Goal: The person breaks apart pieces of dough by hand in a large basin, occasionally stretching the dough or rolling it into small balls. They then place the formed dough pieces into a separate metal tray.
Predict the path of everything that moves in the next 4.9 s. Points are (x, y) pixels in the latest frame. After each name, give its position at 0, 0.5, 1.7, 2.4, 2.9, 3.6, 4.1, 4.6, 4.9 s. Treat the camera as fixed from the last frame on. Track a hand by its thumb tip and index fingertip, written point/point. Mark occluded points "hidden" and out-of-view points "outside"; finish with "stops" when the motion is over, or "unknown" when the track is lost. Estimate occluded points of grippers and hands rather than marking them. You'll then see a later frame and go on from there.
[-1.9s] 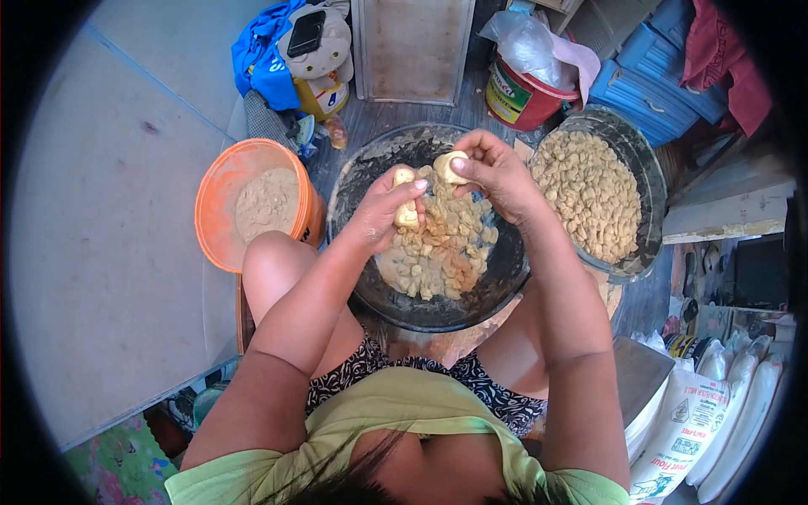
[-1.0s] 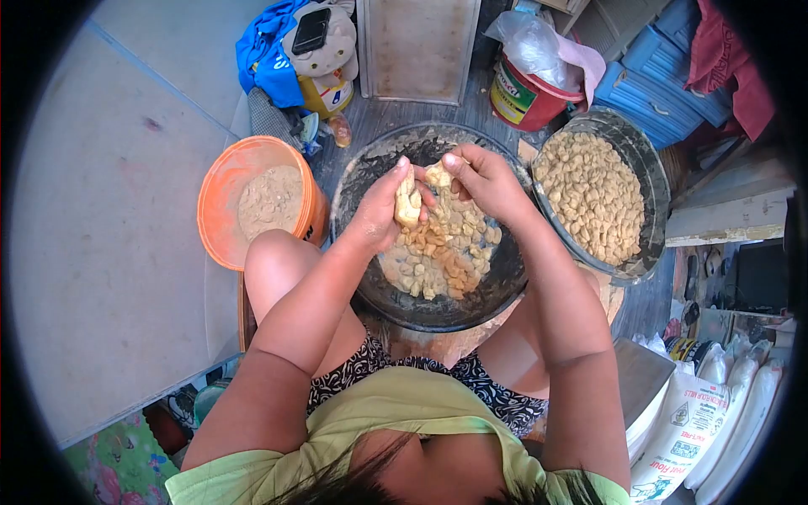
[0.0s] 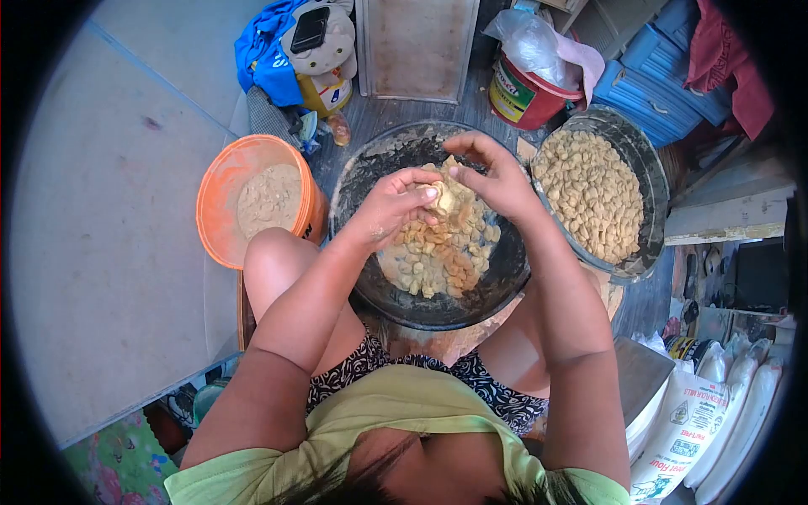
small lump of pale dough: (438, 196) (412, 197) hidden hidden hidden hidden hidden hidden hidden
pile of floured dough pieces: (439, 249) (439, 249) (433, 232) (429, 244) (440, 231) (435, 237) stops
left hand: (429, 186)/(438, 169) (410, 183)/(420, 172) (411, 248)/(416, 225) (419, 234)/(420, 249) (410, 205)/(409, 209) (388, 221)/(379, 207) (438, 293)/(443, 279) (423, 248)/(422, 232) (406, 236)/(404, 226)
right hand: (453, 172)/(452, 142) (492, 126)/(486, 128) (445, 268)/(433, 250) (452, 239)/(432, 251) (406, 264)/(413, 247) (392, 284)/(393, 259) (469, 208)/(484, 189) (438, 260)/(440, 243) (444, 261)/(461, 241)

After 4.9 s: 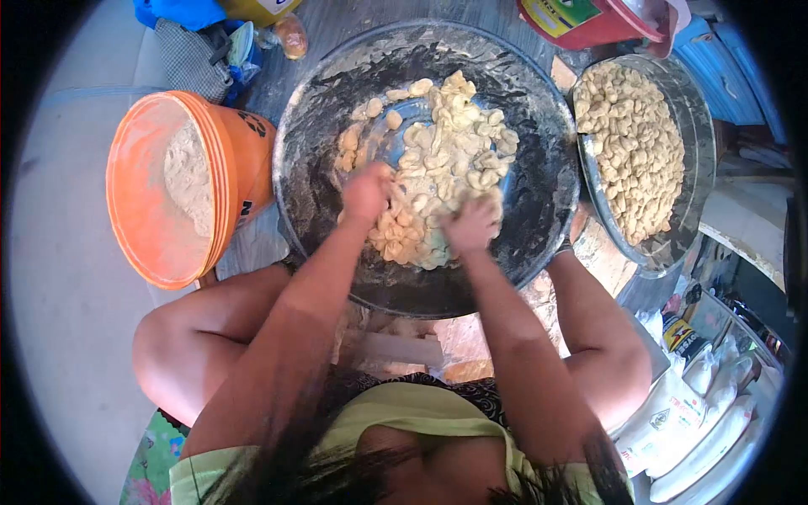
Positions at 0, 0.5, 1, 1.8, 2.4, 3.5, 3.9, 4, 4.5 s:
pile of floured dough pieces: (429, 183) (433, 190) (429, 212) (428, 263) stops
large floury clump of dough: hidden (453, 145) (433, 194) (466, 350) (502, 306) (477, 367) (387, 318) (331, 300) (403, 287)
left hand: (390, 186)/(386, 169) (443, 137)/(428, 119) (415, 161)/(425, 166) (508, 324)/(560, 250) (457, 182)/(566, 200) (477, 399)/(585, 228) (231, 282)/(399, 144) (124, 249)/(322, 88) (325, 269)/(468, 73)
right hand: (441, 219)/(466, 191) (469, 117)/(489, 106) (447, 167)/(447, 169) (524, 368)/(564, 321) unknown

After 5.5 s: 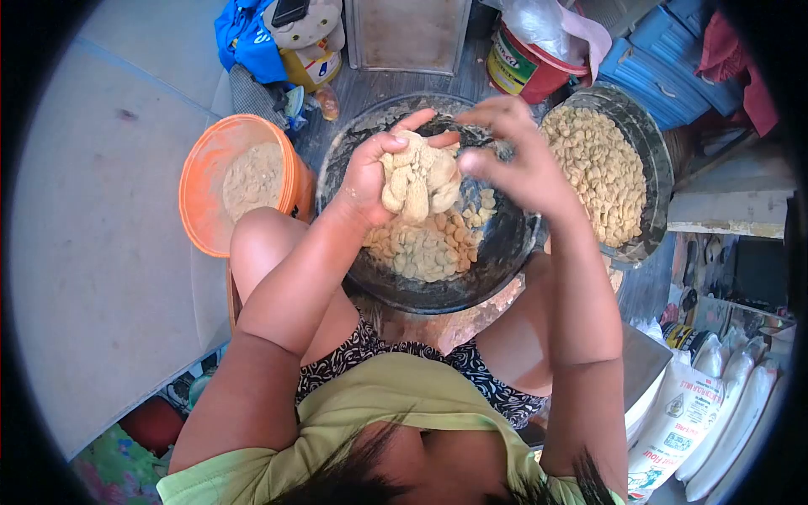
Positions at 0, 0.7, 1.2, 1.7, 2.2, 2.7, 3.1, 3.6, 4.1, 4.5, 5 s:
large floury clump of dough: (419, 174) (416, 165) (407, 165) (403, 170) (407, 148) (405, 148) (392, 148) (400, 156) (404, 157) (410, 156) (385, 148)
left hand: (402, 136)/(437, 111) (414, 133)/(422, 125) (401, 130)/(413, 124) (394, 129)/(415, 126) (415, 141)/(410, 116) (420, 146)/(415, 118) (402, 144)/(402, 116) (406, 137)/(425, 119) (404, 138)/(422, 128) (417, 132)/(424, 121) (374, 111)/(388, 111)
right hand: (471, 139)/(474, 113) (459, 131)/(469, 94) (458, 157)/(463, 111) (516, 102)/(510, 79) (444, 140)/(441, 115) (479, 106)/(470, 96) (576, 82)/(567, 71) (442, 149)/(444, 119) (462, 127)/(461, 100) (437, 150)/(436, 129) (494, 116)/(484, 106)

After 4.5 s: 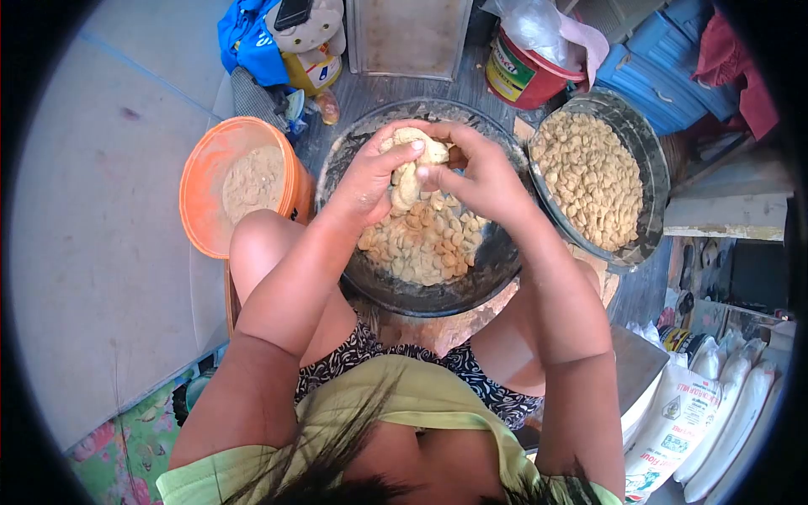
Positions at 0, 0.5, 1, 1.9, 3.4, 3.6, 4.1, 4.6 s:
pile of floured dough pieces: (420, 239) (420, 239) (420, 239) (420, 239) (420, 239) (420, 239) (435, 230) (425, 230)
large floury clump of dough: (409, 162) (384, 154) (414, 174) (405, 152) (514, 123) hidden hidden hidden
left hand: (416, 139)/(423, 128) (374, 117)/(388, 117) (408, 136)/(436, 137) (399, 145)/(405, 124) (420, 179)/(441, 147) (435, 175)/(442, 161) (417, 175)/(401, 166) (432, 237)/(450, 219)
right hand: (435, 156)/(435, 136) (491, 122)/(482, 113) (431, 152)/(428, 128) (524, 91)/(512, 83) (517, 89)/(503, 102) (494, 114)/(483, 111) (494, 150)/(495, 131) (497, 175)/(494, 152)

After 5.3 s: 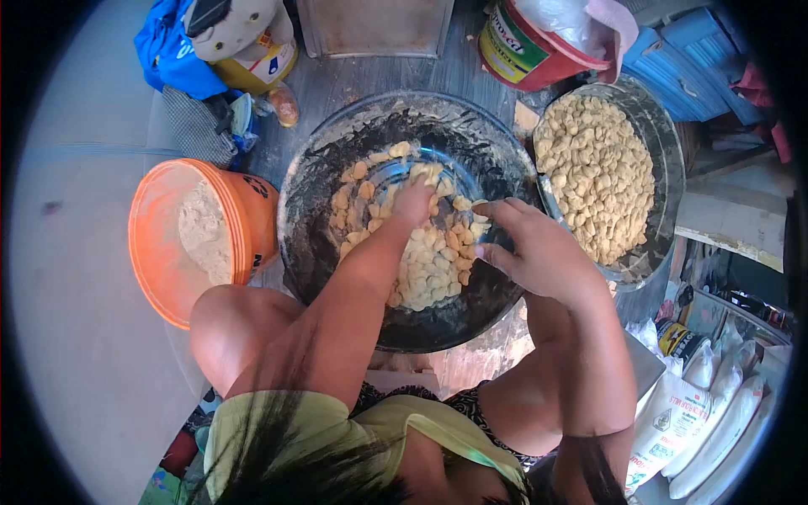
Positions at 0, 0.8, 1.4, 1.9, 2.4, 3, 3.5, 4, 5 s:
pile of floured dough pieces: (414, 240) (410, 289) stops
knobbly clump of yellowish dough: (425, 178) outside (380, 487) (381, 476) (348, 450) (385, 444) (379, 433) (385, 449) (380, 391)
left hand: (429, 208)/(432, 186) (375, 421)/(470, 288) (329, 371)/(391, 254) (410, 347)/(430, 247) (366, 254)/(406, 230) (427, 328)/(437, 255) (381, 301)/(434, 243) (378, 335)/(443, 215) (362, 275)/(425, 201)
right hand: (489, 247)/(489, 208) (505, 365)/(528, 301) (470, 316)/(450, 246) (540, 286)/(535, 228) (482, 309)/(479, 263) (613, 220)/(592, 179) (535, 238)/(528, 177) (557, 202)/(552, 141) (440, 335)/(438, 264)

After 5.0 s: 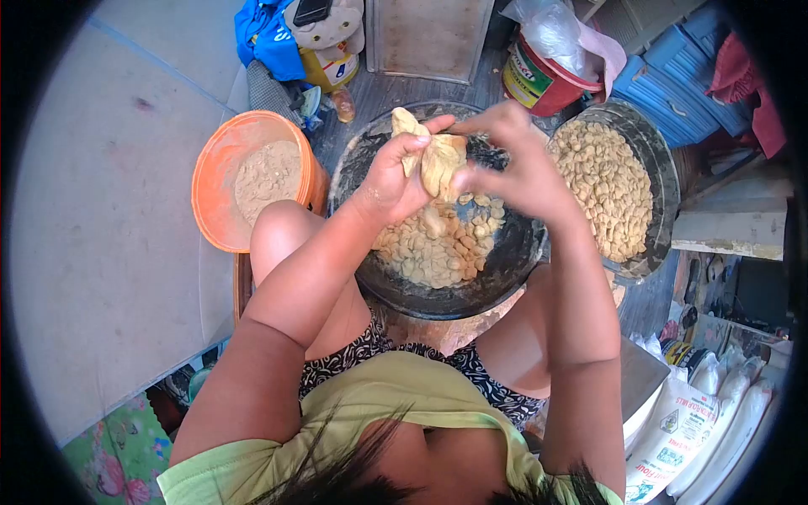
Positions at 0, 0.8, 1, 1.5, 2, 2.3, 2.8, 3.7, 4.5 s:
knobbly clump of yellowish dough: (432, 155) (434, 153) (427, 149) (423, 149) (432, 155) (434, 173) (443, 165) (443, 147) (440, 146)
left hand: (422, 134)/(457, 119) (439, 153)/(457, 119) (441, 135)/(449, 124) (430, 133)/(443, 127) (450, 158)/(451, 131) (417, 122)/(447, 134) (430, 137)/(447, 124) (439, 129)/(448, 127) (438, 126)/(448, 132)
right hand: (464, 172)/(464, 126) (482, 123)/(476, 98) (460, 151)/(452, 120) (502, 104)/(501, 93) (470, 126)/(471, 108) (478, 119)/(473, 106) (453, 167)/(454, 149) (458, 147)/(464, 118) (478, 144)/(477, 106)

